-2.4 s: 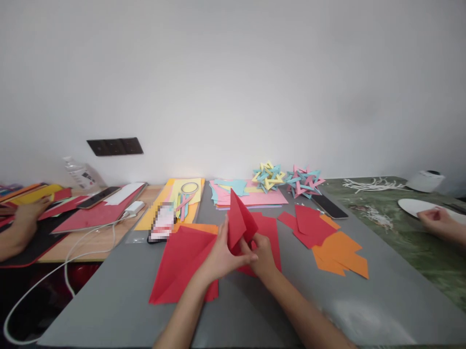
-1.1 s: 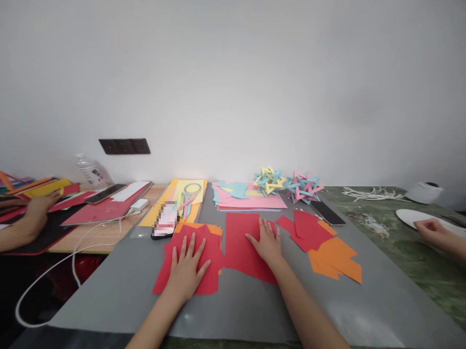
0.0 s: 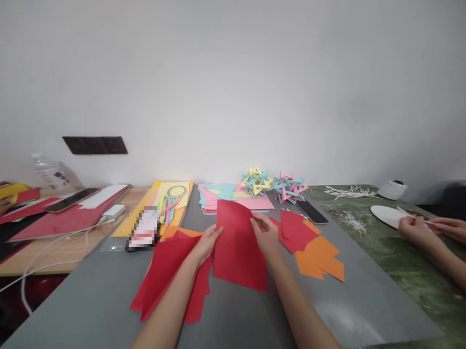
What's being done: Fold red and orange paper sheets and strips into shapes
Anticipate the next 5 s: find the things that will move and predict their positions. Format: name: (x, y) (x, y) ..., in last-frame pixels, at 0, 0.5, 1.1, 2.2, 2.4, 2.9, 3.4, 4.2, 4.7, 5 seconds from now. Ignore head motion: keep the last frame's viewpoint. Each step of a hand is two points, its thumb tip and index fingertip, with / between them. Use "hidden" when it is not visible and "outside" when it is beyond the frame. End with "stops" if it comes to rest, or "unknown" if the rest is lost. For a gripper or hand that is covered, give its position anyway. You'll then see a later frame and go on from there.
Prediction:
red paper sheet: (239, 242) (226, 237) (234, 247) (240, 243) (241, 243) (241, 246) (245, 258) stops
left hand: (225, 228)/(230, 224) (223, 228)/(227, 223) (230, 236)/(230, 224) (230, 232)/(229, 232) (230, 232)/(230, 233) (233, 235)/(232, 235) (237, 242)/(236, 243) (238, 245)/(237, 244) stops
right hand: (254, 221)/(252, 216) (224, 246)/(225, 225) (238, 237)/(235, 232) (244, 232)/(243, 226) (244, 231)/(243, 227) (244, 233)/(243, 227) (256, 221)/(257, 219) (260, 220)/(260, 218) (262, 219)/(263, 216) (263, 218)/(264, 215)

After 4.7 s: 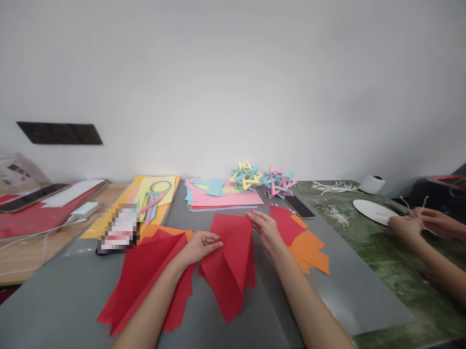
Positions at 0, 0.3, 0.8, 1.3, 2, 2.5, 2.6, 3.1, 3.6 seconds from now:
red paper sheet: (229, 265) (228, 264) (228, 266) (229, 267) (230, 256) (227, 247) (227, 247) (226, 240) (221, 230)
left hand: (225, 245)/(224, 244) (225, 245)/(223, 245) (224, 246)/(223, 248) (224, 246)/(224, 247) (220, 239)/(221, 238) (218, 235)/(219, 230) (218, 235)/(219, 230) (214, 231)/(217, 230) (207, 225)/(210, 221)
right hand: (250, 216)/(251, 213) (251, 215)/(252, 212) (253, 214)/(254, 212) (254, 215)/(257, 212) (245, 217)/(241, 221) (240, 223)/(240, 230) (240, 223)/(240, 230) (237, 225)/(235, 234) (235, 227)/(236, 240)

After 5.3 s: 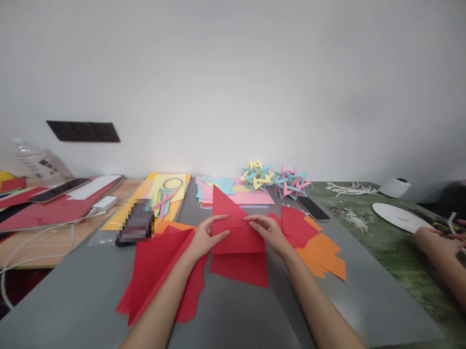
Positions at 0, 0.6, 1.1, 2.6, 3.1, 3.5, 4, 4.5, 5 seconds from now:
red paper sheet: (234, 227) (234, 220) (237, 223) (240, 247) (238, 249) (237, 251) (236, 262) (233, 268) (233, 265)
left hand: (230, 232)/(227, 217) (224, 227)/(223, 212) (225, 229)/(222, 213) (233, 233)/(233, 226) (232, 231)/(233, 230) (232, 233)/(233, 231) (236, 237)/(237, 236) stops
right hand: (252, 223)/(246, 219) (255, 222)/(249, 213) (254, 226)/(251, 212) (256, 217)/(254, 217) (255, 219)/(254, 218) (255, 220)/(253, 219) (248, 229)/(246, 228) (243, 234)/(240, 234) (247, 227)/(243, 230)

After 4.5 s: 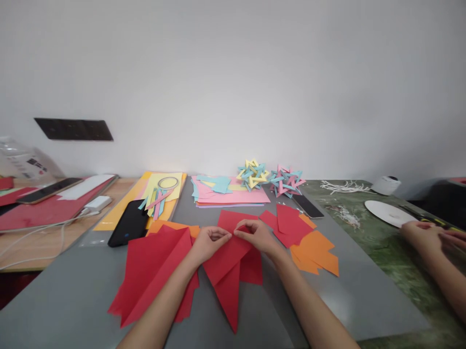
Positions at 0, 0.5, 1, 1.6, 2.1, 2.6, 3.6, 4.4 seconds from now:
red paper sheet: (228, 267) (227, 264) (227, 264) (234, 257) (232, 257) (234, 255) (235, 254) (234, 248)
left hand: (232, 238)/(233, 238) (232, 236)/(233, 237) (232, 235)/(233, 236) (233, 239)/(231, 236) (231, 237)/(229, 236) (231, 235)/(232, 234) (230, 235)/(233, 235) (225, 229)/(224, 230)
right hand: (238, 233)/(235, 233) (242, 226)/(238, 229) (240, 227)/(235, 229) (245, 226)/(243, 227) (242, 228)/(239, 224) (241, 229)/(237, 230) (238, 230)/(235, 232) (312, 217)/(316, 213)

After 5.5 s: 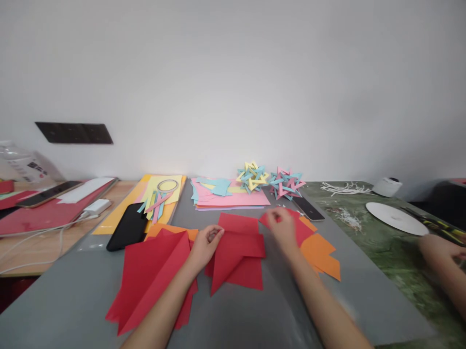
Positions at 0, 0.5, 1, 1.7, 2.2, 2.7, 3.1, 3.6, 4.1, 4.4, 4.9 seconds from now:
left hand: (224, 232)/(225, 232) (224, 232)/(224, 234) (224, 232)/(224, 233) (217, 225)/(220, 228) (227, 246)/(229, 224) (219, 257)/(227, 237) (218, 254)/(224, 236) (219, 254)/(224, 236) (220, 253)/(224, 236) (221, 244)/(225, 233) (216, 236)/(222, 227)
right hand: (272, 213)/(269, 215) (297, 207)/(311, 206) (298, 206)/(311, 206) (221, 251)/(221, 224) (250, 223)/(251, 235) (244, 232)/(240, 230) (313, 211)/(307, 206) unknown

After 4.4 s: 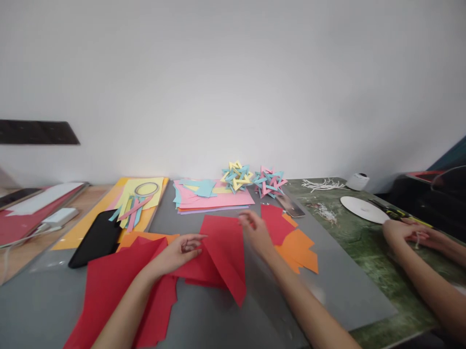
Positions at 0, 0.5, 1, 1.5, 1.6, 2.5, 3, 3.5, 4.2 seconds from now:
red paper sheet: (213, 262) (218, 257) (219, 255) (220, 253) (222, 253) (218, 253) (218, 254) (217, 256) hidden
left hand: (202, 251)/(207, 239) (198, 242)/(205, 233) (216, 255)/(220, 237) (214, 253)/(221, 235) (215, 252)/(221, 235) (216, 249)/(220, 232) (216, 249)/(223, 235) (219, 249)/(224, 235) unknown
right hand: (255, 217)/(252, 213) (228, 232)/(227, 225) (230, 233)/(231, 226) (232, 233)/(229, 224) (232, 229)/(230, 222) (223, 240)/(220, 241) (224, 247)/(220, 251) (228, 278)/(224, 281) (307, 226)/(300, 215)

